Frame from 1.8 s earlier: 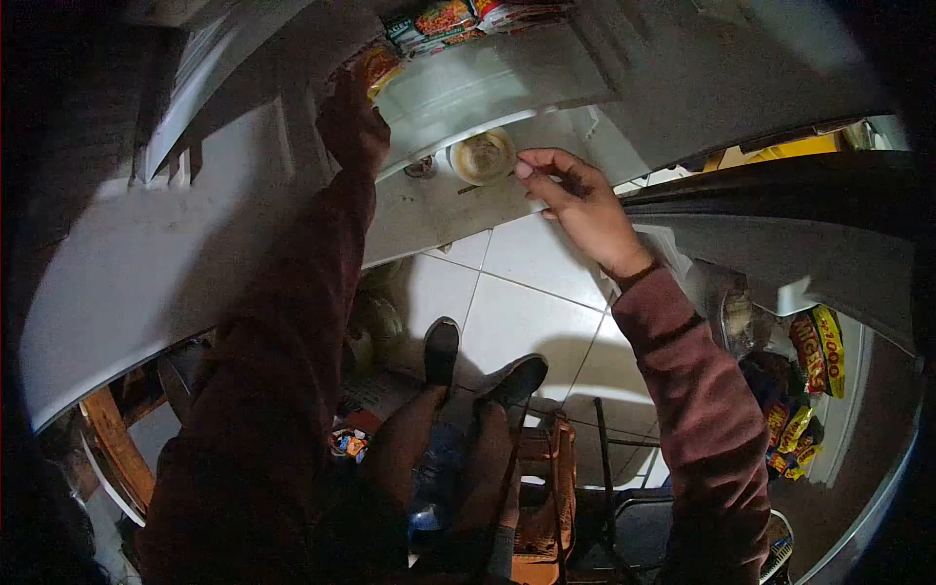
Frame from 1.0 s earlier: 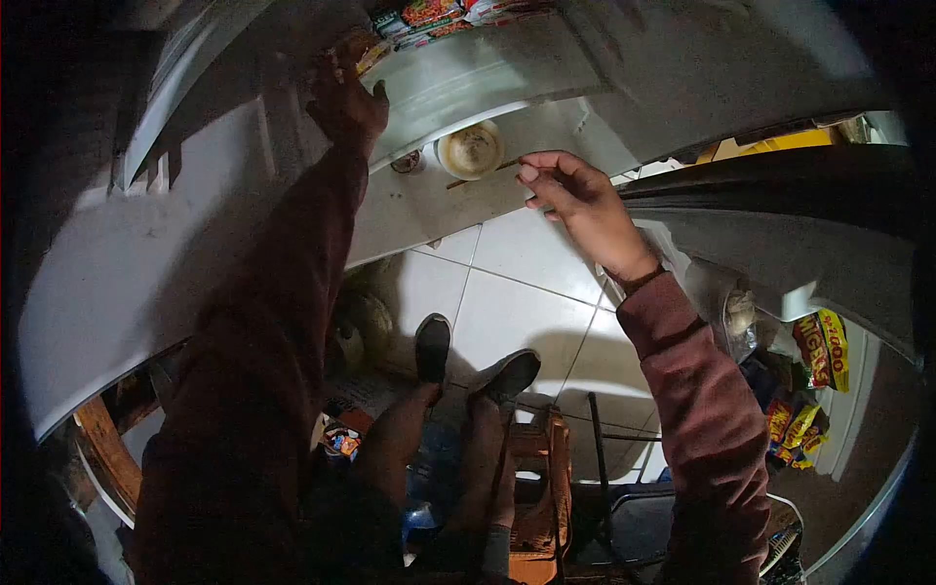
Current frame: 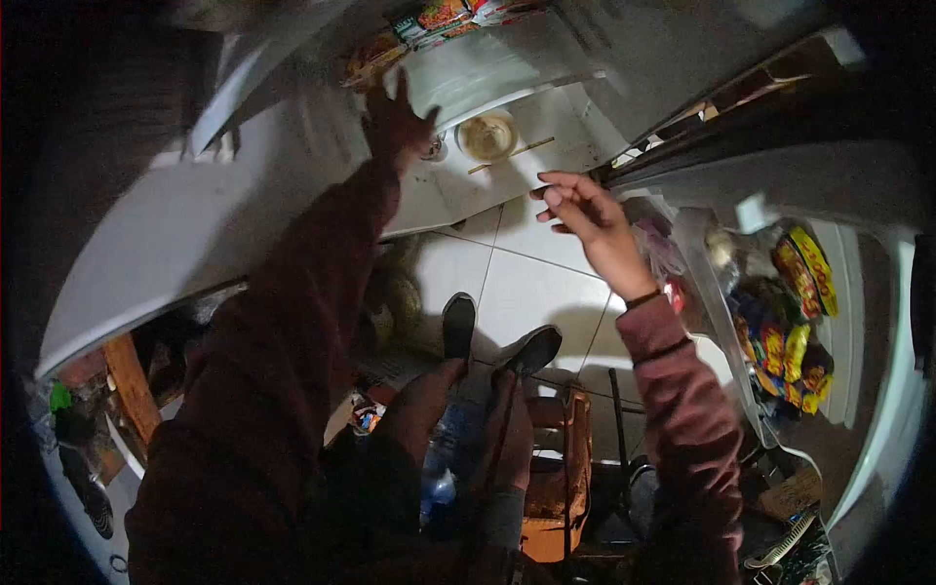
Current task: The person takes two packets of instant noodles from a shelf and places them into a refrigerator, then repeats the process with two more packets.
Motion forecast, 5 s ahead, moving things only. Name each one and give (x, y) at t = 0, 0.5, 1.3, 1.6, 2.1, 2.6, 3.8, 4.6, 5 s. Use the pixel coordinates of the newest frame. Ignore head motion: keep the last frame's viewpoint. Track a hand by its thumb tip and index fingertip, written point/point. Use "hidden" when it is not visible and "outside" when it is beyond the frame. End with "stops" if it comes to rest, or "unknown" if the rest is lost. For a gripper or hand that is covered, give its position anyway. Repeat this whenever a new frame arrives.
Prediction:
gray refrigerator door: (797, 263) (797, 263) (816, 315) (795, 286) (760, 254) (690, 229) (505, 93) stops
left hand: (426, 105)/(391, 67) (566, 557)/(620, 511) unknown
right hand: (548, 199)/(541, 182) (659, 575)/(652, 526) unknown

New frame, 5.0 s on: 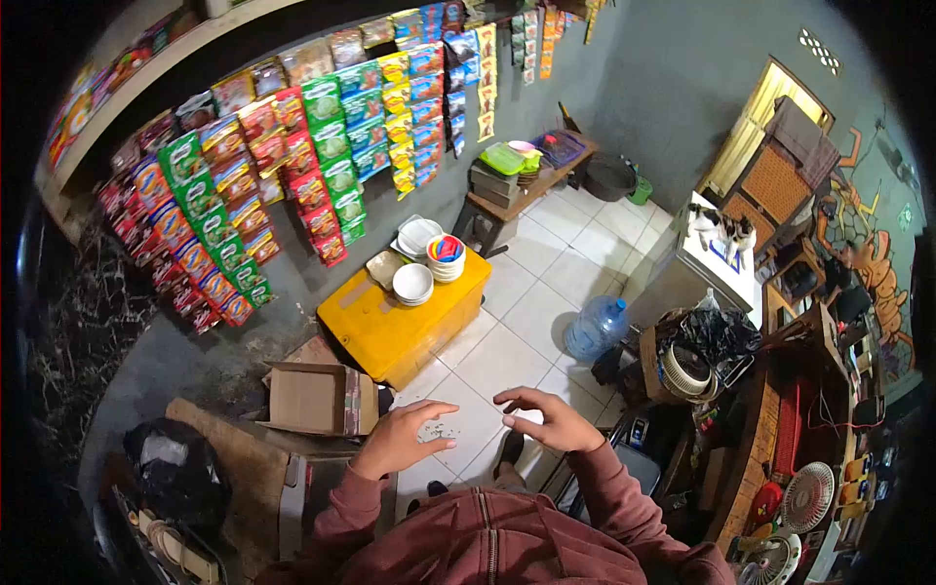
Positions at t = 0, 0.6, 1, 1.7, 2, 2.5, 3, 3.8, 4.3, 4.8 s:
left hand: (453, 442)/(454, 410) (590, 312)/(588, 308) (576, 259)/(575, 258) (525, 179)/(524, 178) (544, 159)/(543, 158) (576, 120)/(576, 116) (526, 74)/(525, 67) outside outside outside
right hand: (507, 424)/(500, 401) (634, 314)/(625, 308) (628, 274)/(619, 271) (577, 179)/(570, 179) (592, 162)/(586, 161) (619, 122)/(614, 120) (599, 60)/(596, 55) outside outside outside

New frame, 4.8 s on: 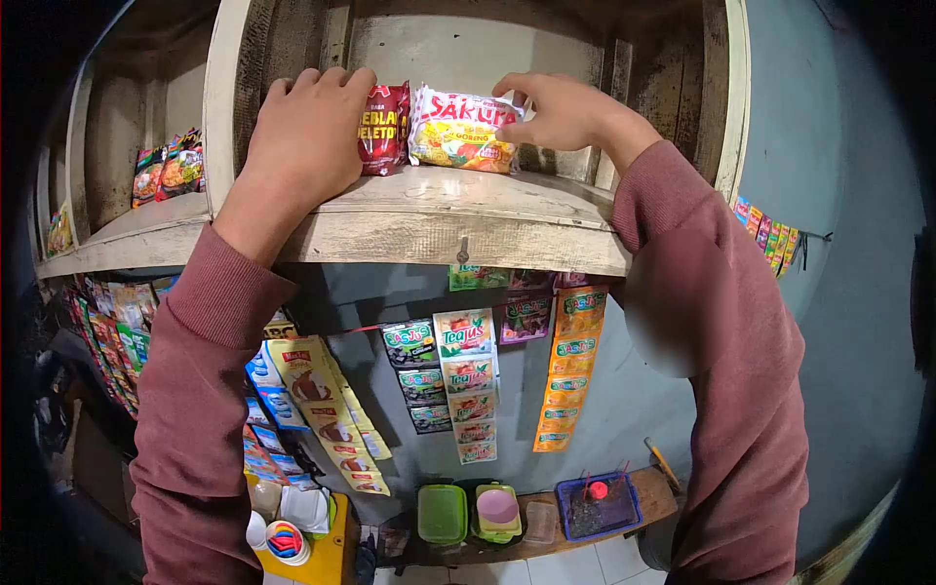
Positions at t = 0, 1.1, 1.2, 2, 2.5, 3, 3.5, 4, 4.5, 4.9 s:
dark red noodle packet: (366, 129) (383, 71) (382, 61) (285, 67) (283, 517) (311, 539) (345, 575) outside hidden hidden
white and yellow Sakura noodle packet: (465, 130) (486, 79) (487, 71) (664, 61) (396, 560) (392, 535) (416, 545) (290, 584) outside (183, 584)
left hand: (331, 129)/(362, 80) (382, 91)/(376, 35) (385, 86)/(369, 34) (321, 107)/(269, 20) (274, 514)/(266, 484) (289, 527)/(290, 516) (325, 566)/(320, 558) outside unknown
right hand: (504, 133)/(503, 94) (523, 88)/(528, 54) (522, 80)/(524, 49) (674, 128)/(697, 123) (401, 583)/(407, 559) (402, 548)/(400, 536) (417, 546)/(405, 535) (284, 580)/(278, 580) outside (171, 578)/(173, 581)

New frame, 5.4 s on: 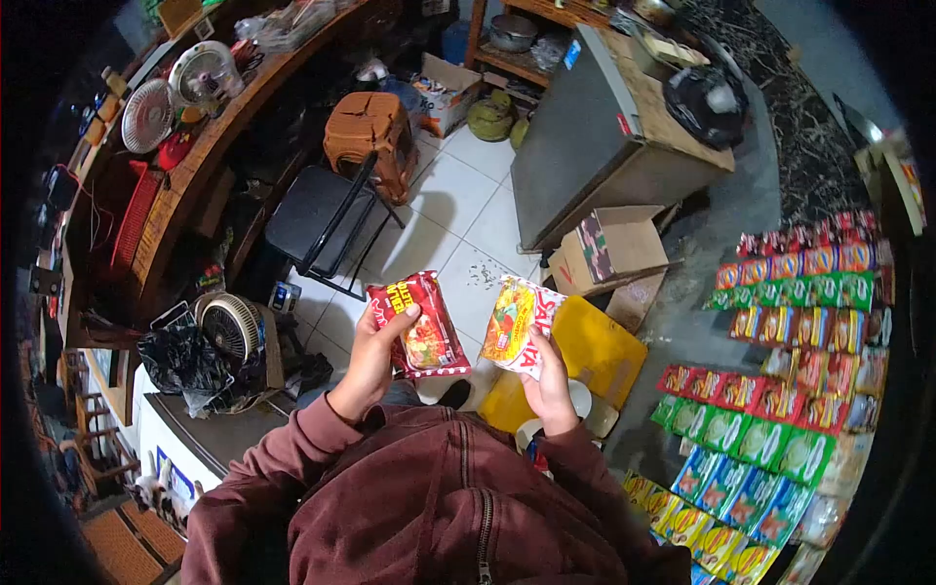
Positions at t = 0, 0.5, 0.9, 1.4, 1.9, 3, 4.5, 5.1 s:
dark red noodle packet: (417, 326) (390, 202) (458, 167) (519, 121) (470, 72) (523, 0) (564, 4) (570, 15)
white and yellow Sakura noodle packet: (521, 325) (481, 221) (537, 209) (587, 154) (537, 93) (573, 18) (588, 33) (592, 37)
left hand: (413, 308)/(411, 295) (389, 184)/(391, 180) (460, 150)/(460, 149) (522, 113)/(512, 107) (471, 63)/(464, 63) outside outside/(569, 6) (574, 10)/(573, 15)
right hand: (535, 330)/(526, 313) (492, 221)/(487, 213) (550, 209)/(543, 204) (593, 154)/(588, 150) (539, 91)/(536, 92) (579, 14)/(575, 18) (598, 32)/(593, 36) (604, 35)/(594, 40)

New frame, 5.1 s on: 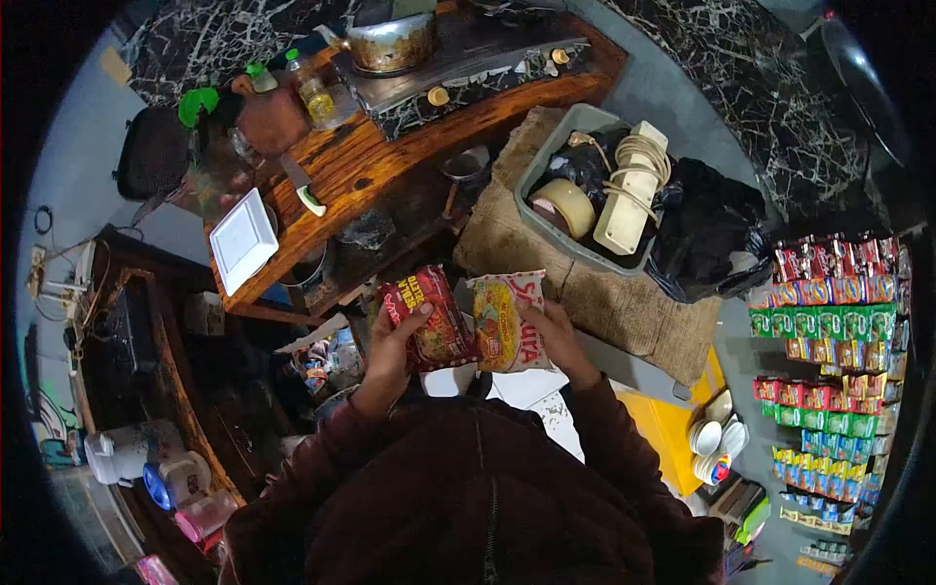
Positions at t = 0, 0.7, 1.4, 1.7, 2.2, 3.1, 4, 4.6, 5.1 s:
gray refrigerator door: (622, 369) (582, 369) (570, 376) (569, 420) (591, 451) (597, 484) stops
dark red noodle packet: (429, 319) (364, 317) (351, 320) (368, 326) (434, 382) (524, 431) (534, 351) (548, 295) (553, 303)
white and yellow Sakura noodle packet: (507, 320) (498, 310) (485, 330) (499, 416) (530, 498) (556, 482) (531, 384) (554, 337) (560, 337)
left hand: (424, 307)/(418, 294) (370, 304)/(378, 285) (358, 309)/(369, 293) (375, 314)/(387, 300) (443, 372)/(456, 356) (530, 425)/(534, 411) (529, 349)/(535, 341) (555, 291)/(553, 281) (546, 343)/(564, 325)
right hand: (521, 301)/(505, 308) (510, 295)/(501, 296) (499, 322)/(491, 323) (525, 411)/(510, 401) (554, 502)/(547, 484) (577, 483)/(561, 473) (545, 384)/(533, 379) (563, 338)/(552, 343) (562, 339)/(555, 340)

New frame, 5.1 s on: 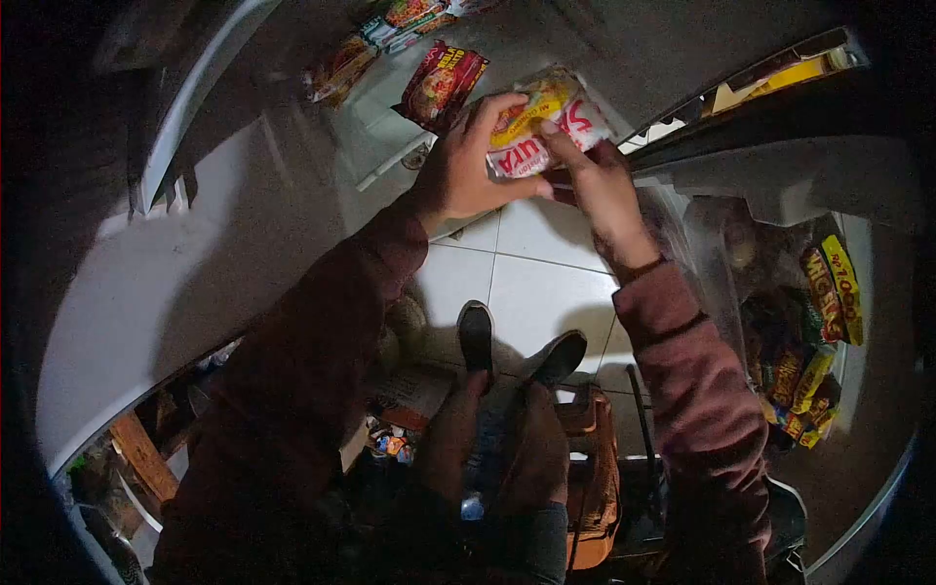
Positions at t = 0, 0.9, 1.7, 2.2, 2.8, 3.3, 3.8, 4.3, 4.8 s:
gray refrigerator door: (804, 278) (804, 278) (804, 278) (804, 278) (804, 278) (804, 278) (804, 278) (851, 370) (817, 336)
dark red noodle packet: (442, 86) (425, 88) (404, 72) (392, 80) (388, 83) (384, 91) (356, 99) stops
white and yellow Sakura noodle packet: (544, 126) (333, 56) hidden hidden hidden hidden hidden hidden hidden
left hand: (534, 170)/(520, 97) (336, 75)/(332, 48) (398, 100)/(397, 76) (396, 96)/(386, 73) (401, 75)/(384, 56) (402, 105)/(382, 79) (554, 442)/(531, 354) unknown
right hand: (552, 125)/(545, 143) (436, 154)/(441, 113) (484, 169)/(476, 132) (500, 196)/(495, 161) (547, 250)/(545, 215) (552, 283)/(549, 238) (641, 579)/(687, 505) unknown

